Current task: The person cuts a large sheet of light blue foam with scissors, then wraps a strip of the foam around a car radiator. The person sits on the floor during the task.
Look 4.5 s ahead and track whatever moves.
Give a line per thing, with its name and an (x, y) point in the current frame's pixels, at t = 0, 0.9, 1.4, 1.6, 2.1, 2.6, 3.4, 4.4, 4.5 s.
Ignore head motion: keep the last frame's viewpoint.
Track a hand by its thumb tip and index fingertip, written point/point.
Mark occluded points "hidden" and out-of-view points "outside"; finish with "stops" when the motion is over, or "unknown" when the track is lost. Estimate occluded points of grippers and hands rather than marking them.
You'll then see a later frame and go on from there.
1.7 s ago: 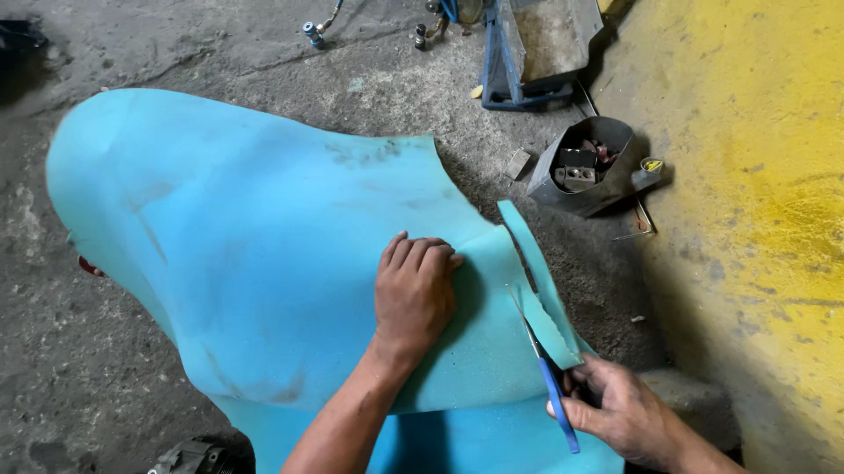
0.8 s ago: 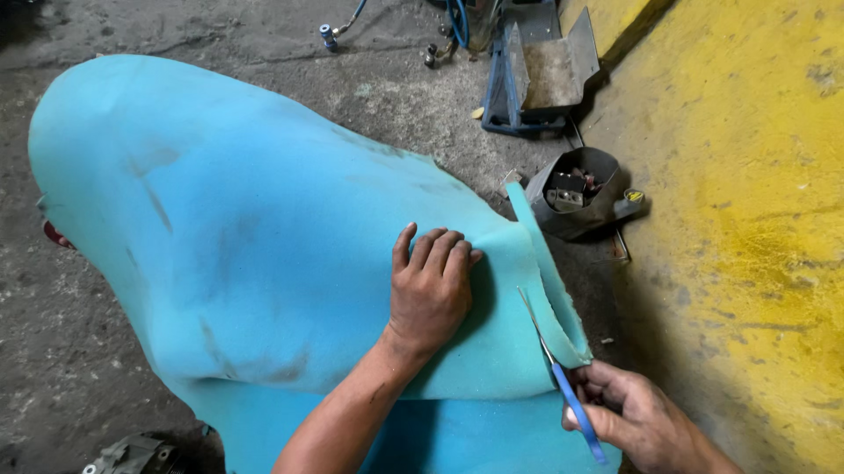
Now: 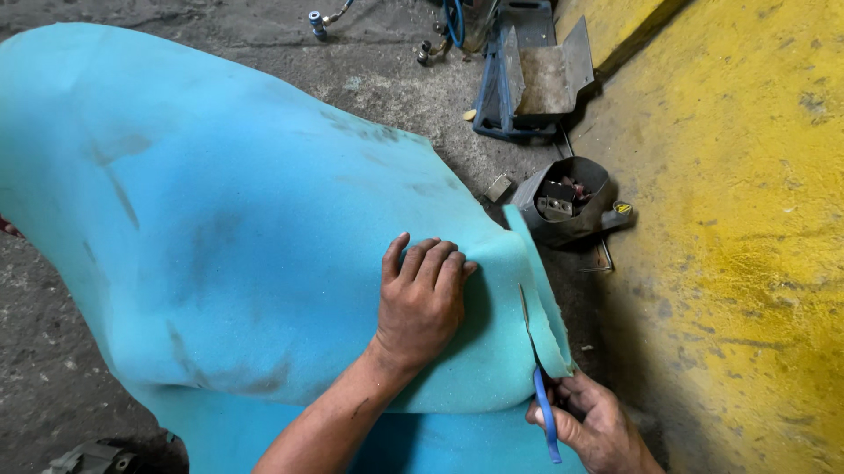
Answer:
large light blue foam sheet: (261, 244) (262, 247) (260, 247) (260, 252) (260, 251) (265, 256) outside (247, 289) (244, 282)
blue-handled scissors: (538, 370) (539, 373) (538, 373) (535, 364) (533, 367) (531, 359) (353, 256) (495, 362) (491, 357)
right hand: (544, 412)/(538, 389) (547, 409)/(535, 374) (542, 409)/(535, 373) (546, 404)/(535, 369) (536, 403)/(525, 357) (534, 399)/(522, 365) (376, 270)/(359, 181) (503, 389)/(499, 379) (497, 383)/(495, 378)

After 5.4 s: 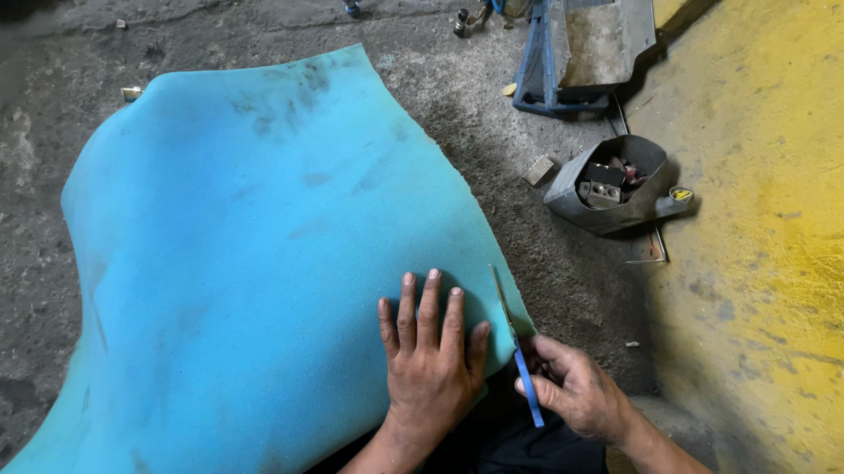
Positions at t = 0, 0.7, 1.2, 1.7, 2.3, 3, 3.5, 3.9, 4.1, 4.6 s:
large light blue foam sheet: (264, 269) (267, 271) (266, 272) (270, 280) (268, 284) stops
blue-handled scissors: (517, 350) (513, 336) (511, 333) (508, 320) (505, 319) (503, 308) (499, 295) (498, 291) (497, 292) (497, 281)
right hand: (521, 381)/(520, 376) (522, 373)/(512, 360) (520, 368)/(504, 351) (519, 352)/(505, 343) (516, 354)/(500, 335) (516, 340)/(501, 322) (513, 328)/(498, 304) (512, 324)/(499, 304) (511, 325)/(498, 306) (510, 311)/(500, 300)

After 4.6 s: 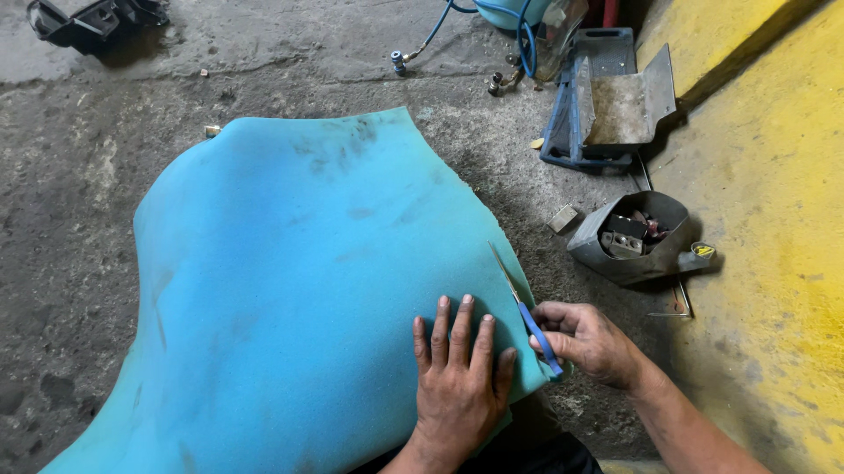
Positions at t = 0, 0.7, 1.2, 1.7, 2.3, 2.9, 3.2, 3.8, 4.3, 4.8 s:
large light blue foam sheet: (316, 299) (315, 298) (312, 300) (315, 303) (316, 303) (307, 296) (299, 319) (293, 326) (309, 324) (343, 284)
blue-handled scissors: (525, 311) (525, 309) (518, 295) (518, 293) (513, 287) (509, 288) (505, 289) (497, 281) (582, 402) (596, 425)
left hand: (510, 353)/(487, 320) (510, 355)/(487, 322) (509, 355)/(488, 321) (508, 354)/(487, 320) (508, 353)/(486, 320) (481, 379)/(449, 302) (460, 295)/(415, 225) (438, 267)/(421, 271) (504, 400)/(495, 397) (550, 409)/(556, 358)
right hand: (537, 341)/(526, 330) (536, 339)/(523, 327) (530, 321)/(519, 318) (528, 317)/(515, 318) (522, 311)/(512, 309) (514, 318)/(508, 308) (512, 321)/(507, 312) (507, 314)/(502, 302) (588, 438)/(587, 397) (601, 466)/(595, 454)

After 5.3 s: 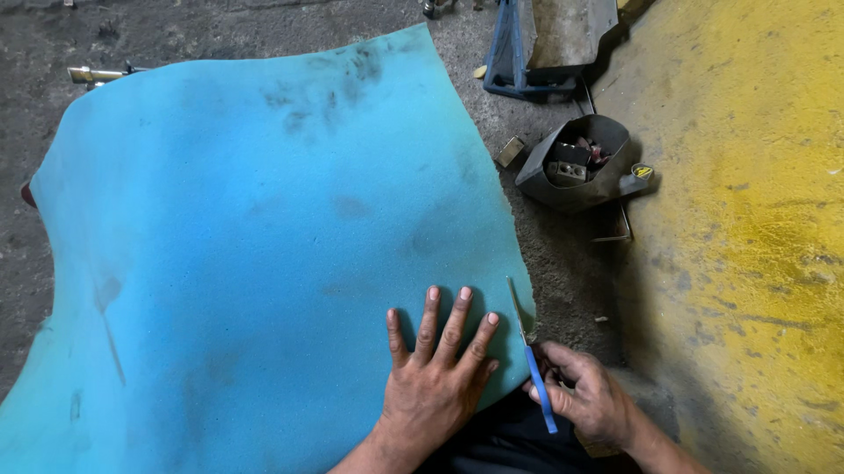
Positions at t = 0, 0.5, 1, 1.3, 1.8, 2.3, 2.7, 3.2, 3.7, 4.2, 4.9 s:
blue-handled scissors: (530, 354) (526, 354) (522, 350) (522, 349) (520, 332) (516, 332) (511, 314) (518, 315) (516, 313) (513, 301) (508, 286)
right hand: (534, 390)/(529, 381) (533, 388)/(526, 380) (528, 384)/(520, 378) (527, 384)/(517, 377) (529, 366)/(516, 357) (527, 369)/(517, 364) (520, 351)/(512, 343) (530, 349)/(519, 344) (525, 346)/(514, 341) (525, 336)/(512, 330) (522, 316)/(513, 314)

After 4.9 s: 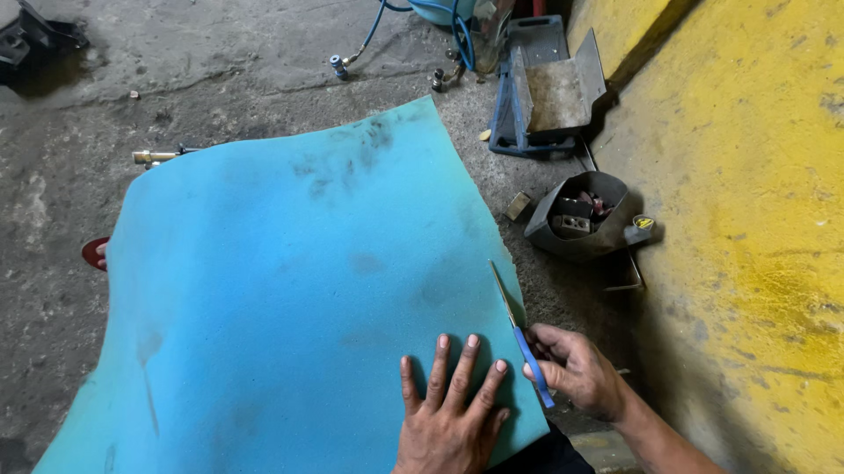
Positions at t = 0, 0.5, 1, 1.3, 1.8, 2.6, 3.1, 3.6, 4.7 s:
large light blue foam sheet: (301, 308) (309, 310) (307, 308) (309, 310) (311, 310) (312, 309) (315, 311) (316, 309) (329, 313)
blue-handled scissors: (518, 334) (519, 336) (510, 316) (510, 316) (508, 299) (496, 280) (495, 281) (493, 268) (492, 261)
left hand: (511, 417)/(505, 364) (514, 417)/(504, 365) (513, 416)/(501, 363) (515, 415)/(503, 362) (515, 415)/(506, 364) (513, 414)/(504, 364) (513, 414)/(504, 364) (513, 414)/(504, 366) (453, 464)/(426, 362)
right hand: (533, 365)/(524, 363) (530, 369)/(513, 358) (520, 345)/(513, 346) (521, 346)/(504, 336) (518, 327)/(512, 330) (505, 308)/(493, 308) (503, 308)/(490, 303) (501, 294)/(489, 296) (497, 311)/(491, 281)

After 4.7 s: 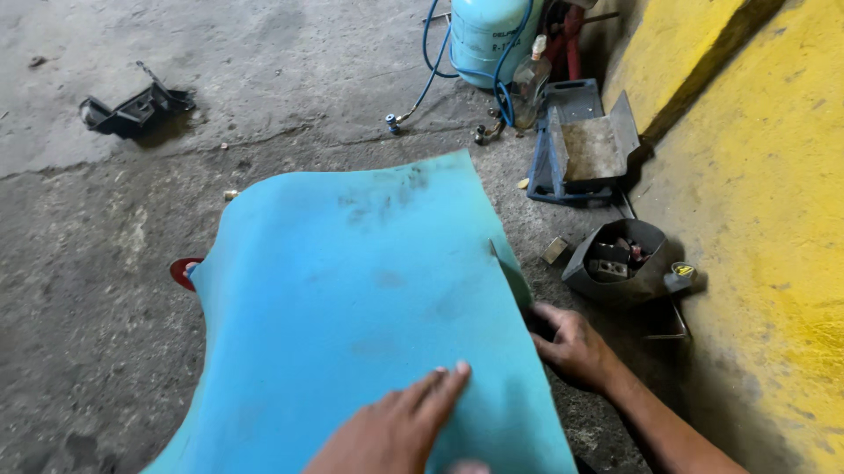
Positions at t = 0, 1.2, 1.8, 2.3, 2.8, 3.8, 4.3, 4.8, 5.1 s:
large light blue foam sheet: (367, 324) (355, 330) (380, 341) (378, 324) (362, 315) (360, 311) (362, 311) stops
blue-handled scissors: (517, 290) (504, 292) (565, 350) (568, 355) (557, 332) (550, 331) (547, 330) (542, 316) (541, 316)
left hand: (472, 472)/(450, 377) (494, 331)/(480, 282) (571, 382)/(560, 362) (529, 341)/(516, 300) (531, 334)/(506, 291) (530, 338)/(508, 297) stops
right hand: (520, 336)/(517, 309) (518, 330)/(518, 304) (578, 381)/(563, 354) (579, 387)/(564, 352) (564, 363)/(547, 341) (555, 360)/(546, 351) (552, 361)/(540, 351) (545, 343)/(540, 342) (546, 344)/(537, 340)

